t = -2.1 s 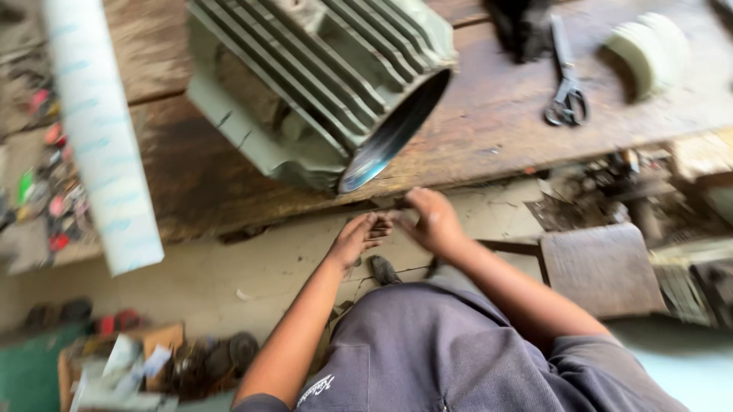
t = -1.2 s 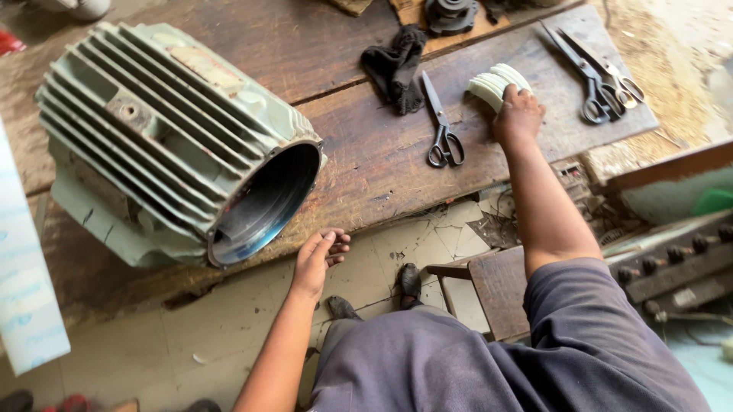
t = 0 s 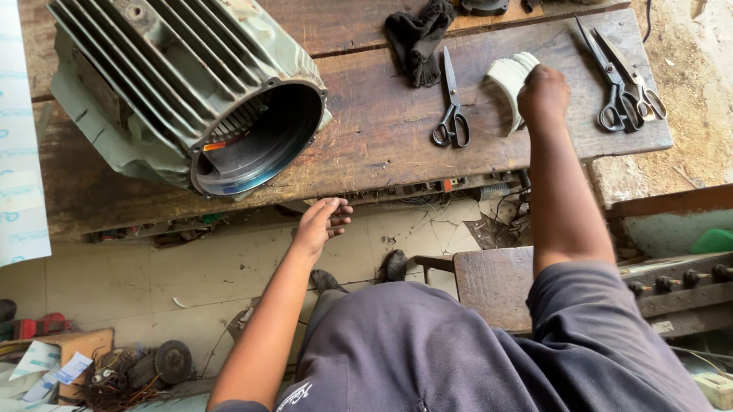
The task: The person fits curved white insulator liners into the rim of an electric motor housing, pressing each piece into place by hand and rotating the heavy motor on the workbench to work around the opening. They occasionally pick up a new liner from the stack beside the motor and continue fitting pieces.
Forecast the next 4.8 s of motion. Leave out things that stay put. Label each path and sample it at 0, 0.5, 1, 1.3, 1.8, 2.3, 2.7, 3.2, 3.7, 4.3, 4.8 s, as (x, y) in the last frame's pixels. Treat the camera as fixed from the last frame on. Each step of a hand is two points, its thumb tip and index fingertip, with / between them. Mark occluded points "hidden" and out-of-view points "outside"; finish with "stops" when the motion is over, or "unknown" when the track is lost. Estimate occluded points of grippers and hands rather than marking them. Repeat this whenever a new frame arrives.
curved white insulator liner: hidden (372, 177) (347, 202) (323, 215) (302, 236) (310, 246) (320, 226) (341, 210) (344, 206) (345, 209) (334, 211)
left hand: (333, 201)/(343, 204) (351, 176)/(356, 173) (332, 200)/(332, 200) (307, 205)/(306, 204) (289, 224)/(287, 219) (298, 234)/(298, 230) (300, 214)/(298, 208) (320, 205)/(317, 200) (323, 208)/(323, 203) (321, 211)/(322, 206) (314, 212)/(313, 207)
right hand: (530, 79)/(528, 74) (388, 187)/(389, 178) (344, 220)/(330, 193) (312, 238)/(304, 204) (287, 252)/(284, 223) (298, 265)/(294, 238) (306, 241)/(300, 214) (330, 227)/(318, 202) (339, 225)/(324, 201) (339, 228)/(331, 200) (326, 230)/(320, 202)

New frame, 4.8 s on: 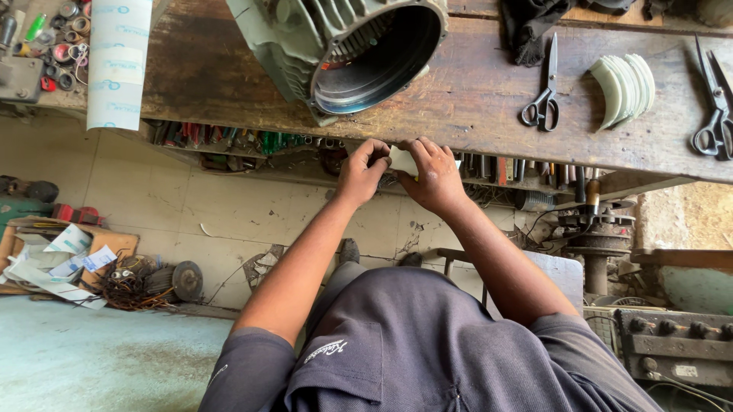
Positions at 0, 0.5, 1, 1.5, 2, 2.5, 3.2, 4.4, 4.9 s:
curved white insulator liner: (410, 161) (389, 157) (379, 154) (381, 153) (388, 155) (406, 152) (421, 133) (415, 143) (407, 157)
left hand: (388, 159)/(388, 154) (373, 153)/(372, 149) (368, 143)/(369, 139) (372, 142)/(373, 137) (383, 141)/(383, 137) (388, 145)/(396, 135) (399, 136)/(407, 123) (393, 154)/(395, 137) (388, 150)/(389, 147)
right hand: (399, 175)/(404, 146) (377, 170)/(379, 140) (365, 164)/(371, 135) (361, 160)/(369, 134) (370, 156)/(377, 136) (391, 150)/(399, 133) (412, 135)/(419, 120) (432, 142)/(443, 104) (408, 167)/(401, 134)

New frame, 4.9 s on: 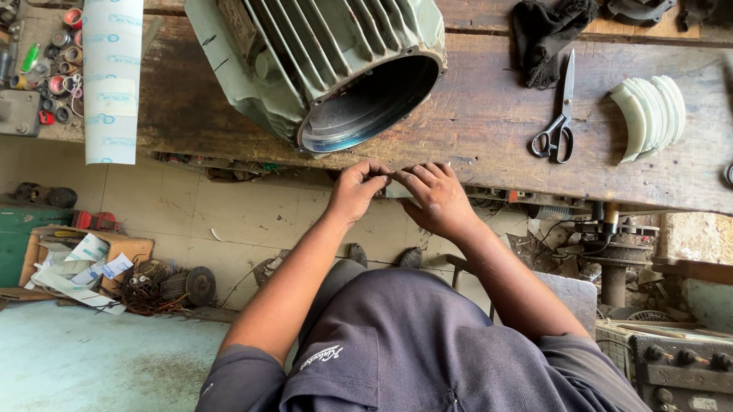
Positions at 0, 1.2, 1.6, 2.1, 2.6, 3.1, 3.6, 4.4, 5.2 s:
curved white insulator liner: (404, 190) (397, 184) (370, 182) (353, 182) (350, 174) (346, 175) (347, 176) (342, 185) (350, 194)
left hand: (385, 179)/(387, 175) (379, 174)/(379, 169) (360, 172)/(358, 166) (350, 171)/(350, 168) (345, 169)/(347, 167) (345, 167)/(348, 166) (341, 167)/(346, 167) (339, 173)/(341, 170) (342, 183)/(346, 181)
right hand: (404, 203)/(396, 171) (385, 202)/(383, 170) (354, 200)/(354, 171) (330, 196)/(332, 170) (327, 188)/(332, 161) (322, 188)/(326, 161) (325, 189)/(332, 161) (320, 199)/(326, 172) (340, 198)/(347, 179)

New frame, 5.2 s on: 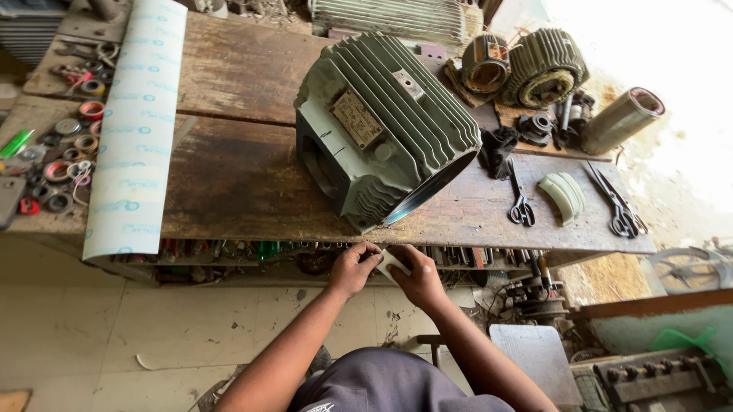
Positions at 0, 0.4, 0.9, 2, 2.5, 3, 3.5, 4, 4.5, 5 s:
curved white insulator liner: (392, 264) (412, 270) (434, 272) (442, 264) (441, 265) (446, 271) (445, 275) (464, 273) stops
left hand: (380, 257)/(381, 255) (396, 260)/(397, 257) (415, 264)/(415, 259) (418, 267)/(418, 263) (416, 264)/(418, 262) (421, 265)/(423, 260) (418, 267)/(422, 264) (450, 282)/(447, 262) (434, 278)/(436, 273) (437, 276)/(440, 270)
right hand: (389, 267)/(392, 251) (414, 272)/(409, 258) (436, 284)/(436, 261) (448, 279)/(450, 252) (445, 280)/(445, 254) (447, 284)/(447, 258) (446, 285)/(446, 265) (453, 287)/(458, 261) (453, 287)/(463, 266) (457, 285)/(466, 265)

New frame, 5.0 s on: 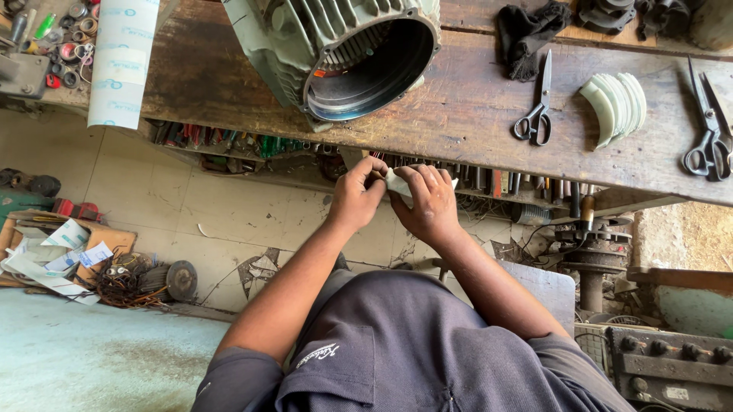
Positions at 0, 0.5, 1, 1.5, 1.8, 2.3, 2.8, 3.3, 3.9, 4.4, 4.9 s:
curved white insulator liner: (403, 183) (406, 179) (404, 178) (406, 177) (406, 177) (411, 177) (408, 176) (386, 153) (373, 136) (392, 146) (396, 160)
left hand: (381, 182)/(386, 175) (388, 169)/(389, 164) (385, 169)/(385, 162) (389, 166)/(389, 160) (389, 170)/(391, 164) (389, 178)/(393, 165) (390, 174)/(390, 163) (366, 149)/(368, 146) (365, 132)/(365, 130) (363, 144)/(369, 133) (373, 155)/(373, 150)
right hand: (395, 193)/(400, 170) (397, 191)/(402, 161) (393, 190)/(398, 159) (397, 186)/(401, 159) (396, 186)/(402, 161) (397, 183)/(407, 165) (393, 177)/(401, 164) (377, 150)/(374, 137) (370, 138)/(366, 123) (379, 153)/(394, 129) (380, 165)/(391, 141)

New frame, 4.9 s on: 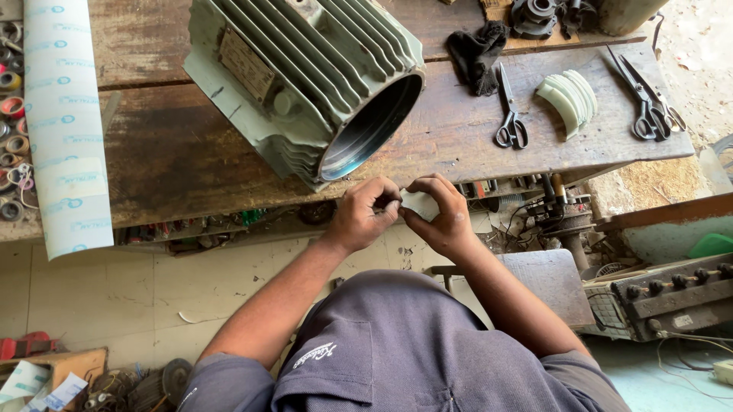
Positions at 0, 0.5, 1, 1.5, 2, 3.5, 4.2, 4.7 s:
curved white insulator liner: (420, 204) (444, 219) (456, 232) (470, 241) (469, 245) (401, 150) (388, 152) (391, 156)
left hand: (396, 205)/(395, 200) (423, 219)/(414, 202) (435, 233)/(427, 220) (447, 234)/(448, 225) (444, 246)/(448, 234) (364, 203)/(365, 199) (362, 216)/(350, 188) (362, 214)/(352, 189)
right hand: (405, 211)/(412, 187) (429, 227)/(435, 203) (446, 241)/(451, 218) (460, 253)/(467, 228) (458, 256)/(464, 237) (353, 133)/(356, 121) (343, 133)/(346, 122) (354, 146)/(348, 133)

